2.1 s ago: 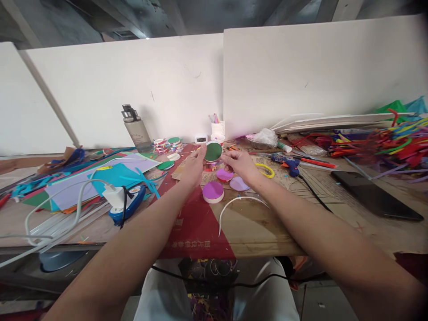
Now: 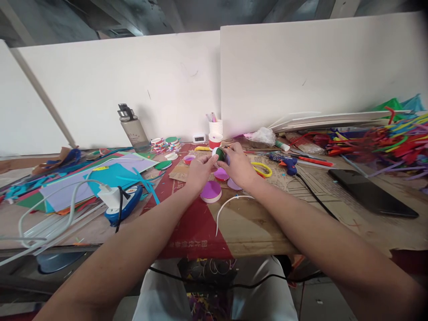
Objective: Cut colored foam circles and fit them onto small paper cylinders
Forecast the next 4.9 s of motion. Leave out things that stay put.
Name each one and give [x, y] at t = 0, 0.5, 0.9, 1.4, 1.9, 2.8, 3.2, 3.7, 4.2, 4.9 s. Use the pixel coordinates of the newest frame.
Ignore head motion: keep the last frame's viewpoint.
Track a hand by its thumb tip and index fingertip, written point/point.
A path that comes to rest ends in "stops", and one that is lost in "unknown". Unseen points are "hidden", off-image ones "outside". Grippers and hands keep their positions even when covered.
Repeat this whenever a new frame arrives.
green and purple foam disc with white rim: [219, 155] [220, 158] [220, 158] [218, 159] [213, 155] [217, 159] [212, 157] [210, 155] [216, 157] [211, 161]
left hand: [220, 155]/[220, 163] [221, 158]/[221, 167] [219, 155]/[217, 169] [220, 158]/[219, 168] [212, 158]/[211, 155] [209, 146]/[221, 152] [205, 141]/[217, 151] [208, 144]/[210, 148] [209, 142]/[220, 150] [216, 155]/[217, 155]
right hand: [219, 161]/[219, 155] [219, 164]/[219, 159] [221, 161]/[220, 160] [218, 166]/[218, 162] [225, 156]/[223, 155] [225, 155]/[226, 164] [228, 151]/[222, 154] [234, 173]/[229, 175] [223, 155]/[220, 152] [227, 166]/[227, 164]

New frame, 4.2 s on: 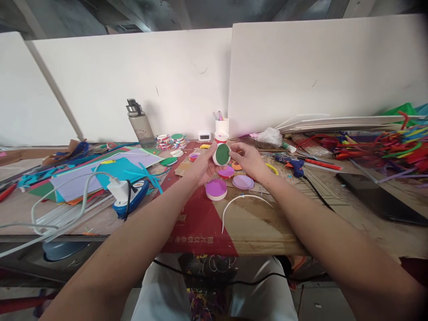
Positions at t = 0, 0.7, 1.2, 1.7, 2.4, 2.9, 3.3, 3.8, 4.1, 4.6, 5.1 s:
green and purple foam disc with white rim: [222, 155] [217, 159] [209, 164] [210, 163] [213, 161] [212, 160] [218, 160] [214, 157] [214, 155] [215, 155] [222, 158]
orange and lavender foam circle: [243, 182] [243, 182] [245, 179] [246, 177] [244, 175] [238, 167] [218, 153] [216, 153] [215, 154] [216, 153] [222, 157]
left hand: [217, 140]/[226, 148] [222, 153]/[223, 153] [210, 162]/[209, 160] unknown
right hand: [230, 154]/[226, 151] [233, 165]/[233, 163] [245, 181]/[244, 175] [243, 173]/[245, 172] [240, 176]/[244, 175] [234, 162]/[237, 165] [226, 153]/[217, 152] [221, 160]/[212, 156] [221, 162]/[211, 160] [221, 160]/[215, 154] [225, 163]/[225, 143]

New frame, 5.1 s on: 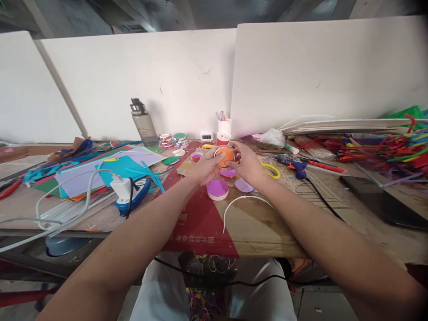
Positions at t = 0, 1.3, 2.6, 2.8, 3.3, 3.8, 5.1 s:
green and purple foam disc with white rim: [224, 158] [209, 169] hidden hidden hidden hidden hidden
orange and lavender foam circle: [225, 156] [209, 168] hidden hidden hidden hidden hidden
orange and lavender foam circle: [244, 185] [244, 165] [226, 151] [228, 149] [224, 151] [227, 155] [238, 181]
purple foam disc with red rim: [217, 188] [217, 188] [217, 188] [217, 188] [217, 188] [217, 188] [225, 164]
purple foam circle on white backing: [217, 193] [217, 193] [217, 193] [217, 193] [217, 193] [217, 193] [223, 166]
left hand: [229, 156]/[229, 148] [210, 160]/[209, 157] [228, 151]/[228, 156] [222, 144]/[229, 152] [216, 141]/[230, 148] [224, 149]/[230, 151] [230, 175]/[233, 160]
right hand: [227, 163]/[227, 143] [239, 169]/[243, 170] [222, 164]/[219, 142] [225, 163]/[224, 143] [229, 153]/[228, 136] [223, 166]/[220, 145] [226, 177]/[217, 153]

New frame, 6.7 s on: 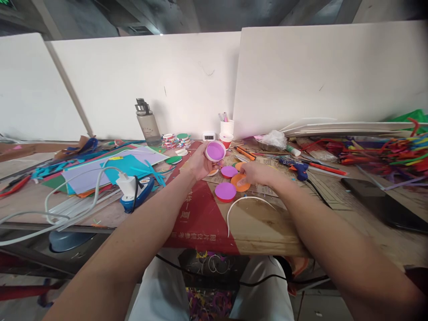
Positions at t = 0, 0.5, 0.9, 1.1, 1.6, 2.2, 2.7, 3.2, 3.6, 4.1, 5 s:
purple foam circle on white backing: [215, 152] [211, 149] [206, 147] [204, 145] [201, 141] [210, 141] [211, 141] [211, 140] [209, 141] stops
red-handled scissors: [258, 177] [258, 177] [258, 177] [255, 170] [247, 140] [230, 146] [228, 151] stops
left hand: [212, 140]/[223, 145] [207, 139]/[219, 142] [199, 139]/[210, 141] [198, 139]/[208, 139] [195, 136]/[205, 136] [203, 137]/[212, 132] [204, 135]/[206, 125] [204, 136]/[208, 127] [200, 135]/[212, 130] [201, 132]/[216, 134] [197, 128]/[216, 141]
right hand: [240, 185]/[242, 179] [243, 168]/[246, 169] [258, 174]/[258, 167] [260, 171]/[261, 163] [254, 154]/[254, 135] [236, 159]/[235, 145] [236, 162]/[233, 150] [238, 162]/[233, 153] [239, 162]/[235, 154] [238, 162]/[236, 151] [240, 161]/[236, 149]

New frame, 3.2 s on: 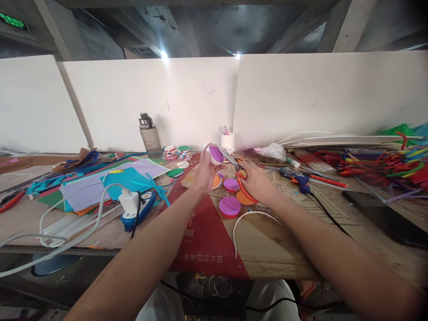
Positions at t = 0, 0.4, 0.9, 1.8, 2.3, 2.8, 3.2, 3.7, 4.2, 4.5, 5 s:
purple foam circle on white backing: [215, 154] [213, 155] [214, 156] [213, 157] [209, 159] [211, 163] [210, 163] stops
left hand: [208, 150]/[212, 141] [204, 149]/[216, 144] [205, 146]/[220, 148] [202, 143]/[221, 155] [193, 145]/[215, 152] [199, 146]/[219, 156] [197, 148]/[219, 154] [200, 147]/[215, 152] [204, 151]/[218, 156] [203, 151]/[215, 156] [199, 148]/[214, 152]

